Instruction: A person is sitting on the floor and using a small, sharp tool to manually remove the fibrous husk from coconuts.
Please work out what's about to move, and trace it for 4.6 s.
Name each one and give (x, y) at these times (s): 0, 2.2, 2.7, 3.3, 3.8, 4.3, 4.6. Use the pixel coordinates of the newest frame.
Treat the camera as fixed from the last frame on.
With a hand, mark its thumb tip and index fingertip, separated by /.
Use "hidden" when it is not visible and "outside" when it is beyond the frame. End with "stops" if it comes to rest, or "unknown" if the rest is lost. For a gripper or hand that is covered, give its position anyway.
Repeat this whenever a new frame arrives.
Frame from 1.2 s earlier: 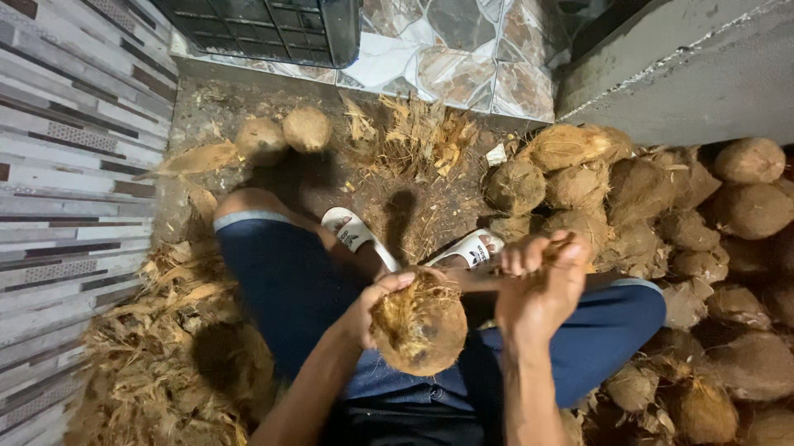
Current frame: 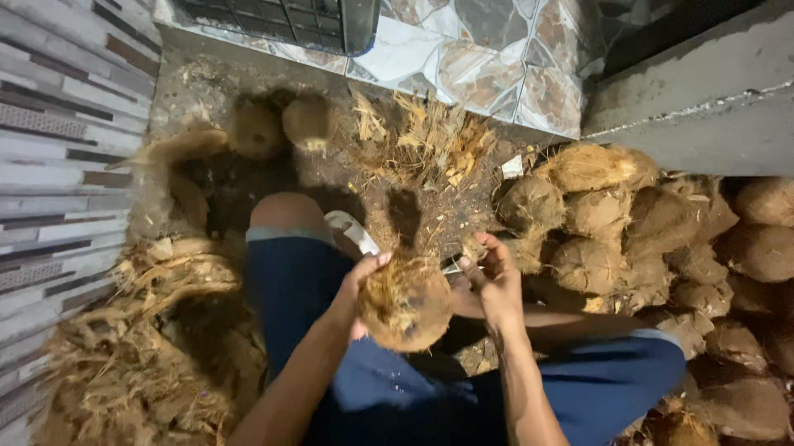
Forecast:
partly husked brown coconut: (404, 304) hidden (403, 253) (427, 323) (508, 349) (478, 353) (455, 349)
tuft of coconut husk fibre: (473, 248) (442, 132) hidden hidden hidden hidden hidden
right hand: (460, 269)/(477, 241) (407, 151)/(438, 121) (436, 213)/(443, 191) (422, 390)/(472, 288) (536, 411)/(521, 320) (454, 440)/(545, 351) outside/(531, 386)

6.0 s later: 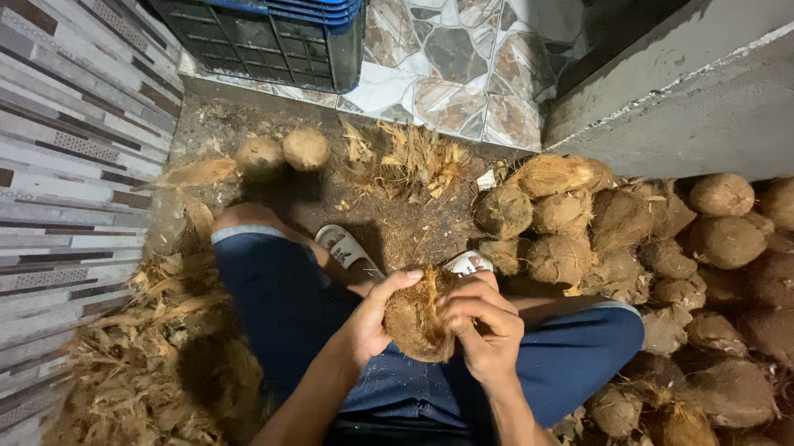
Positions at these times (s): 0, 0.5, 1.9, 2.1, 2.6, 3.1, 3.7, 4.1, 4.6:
right hand: (450, 322)/(441, 319) (442, 338)/(425, 332) (440, 336)/(437, 340) (441, 336)/(435, 344) (437, 338)/(440, 347) (439, 342)/(439, 350) (436, 344)/(431, 334) (444, 309)/(440, 313) (451, 306)/(439, 316)

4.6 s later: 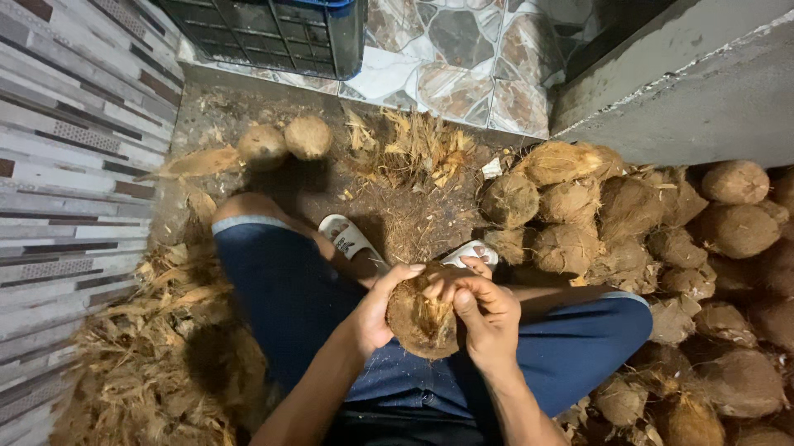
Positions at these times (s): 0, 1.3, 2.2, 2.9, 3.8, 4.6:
partly husked brown coconut: (424, 312) (423, 311) (418, 312) (397, 317) (366, 257) (368, 269)
tuft of coconut husk fibre: (437, 285) (515, 257) (518, 267) (573, 262) (465, 220) (430, 218)
left hand: (420, 274)/(436, 281) (421, 272)/(430, 273) (416, 282)/(424, 279) (392, 272)/(432, 278) (336, 221)/(374, 223) (339, 268)/(340, 263)
right hand: (457, 298)/(445, 308) (521, 256)/(508, 280) (550, 256)/(517, 274) (610, 271)/(572, 275) (461, 221)/(462, 219) (427, 226)/(426, 221)

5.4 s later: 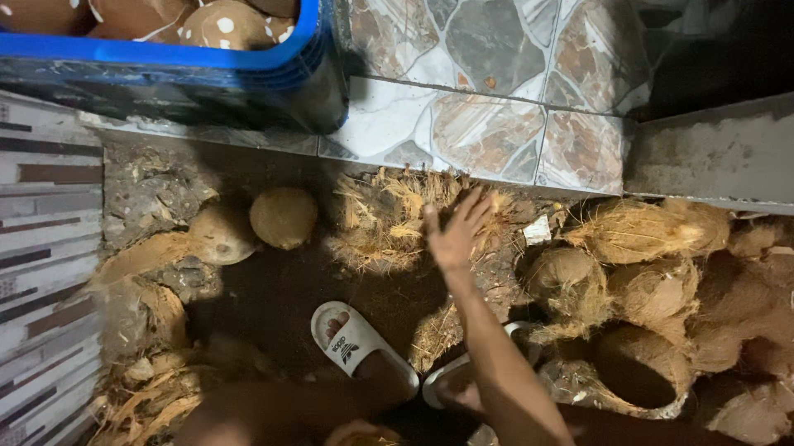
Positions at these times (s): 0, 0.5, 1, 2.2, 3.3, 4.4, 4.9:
right hand: (428, 210)/(479, 191) (396, 231)/(445, 194) (428, 242)/(458, 207) outside outside outside outside

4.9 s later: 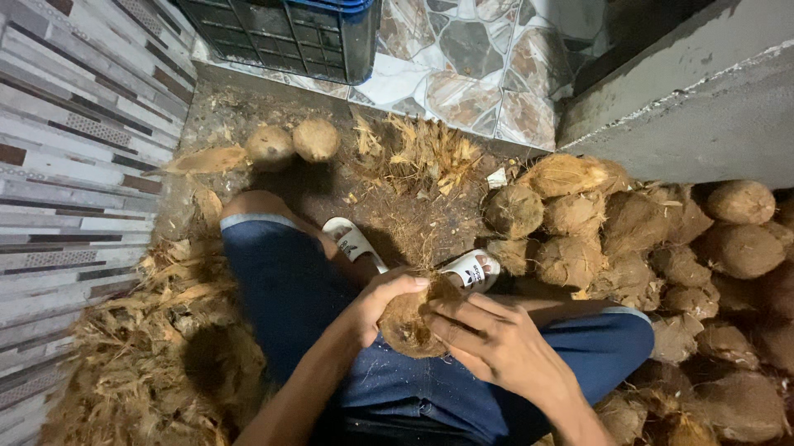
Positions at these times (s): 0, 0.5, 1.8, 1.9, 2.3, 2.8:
left hand: (367, 344)/(421, 287) (419, 282)/(432, 297) (422, 276)/(428, 292) (424, 276)/(432, 292) (421, 274)/(439, 287) (410, 270)/(428, 280)
right hand: (442, 347)/(432, 328) (438, 322)/(432, 308) (443, 309)/(428, 311) (454, 301)/(439, 307) (439, 307)/(427, 304) (444, 315)/(440, 298)

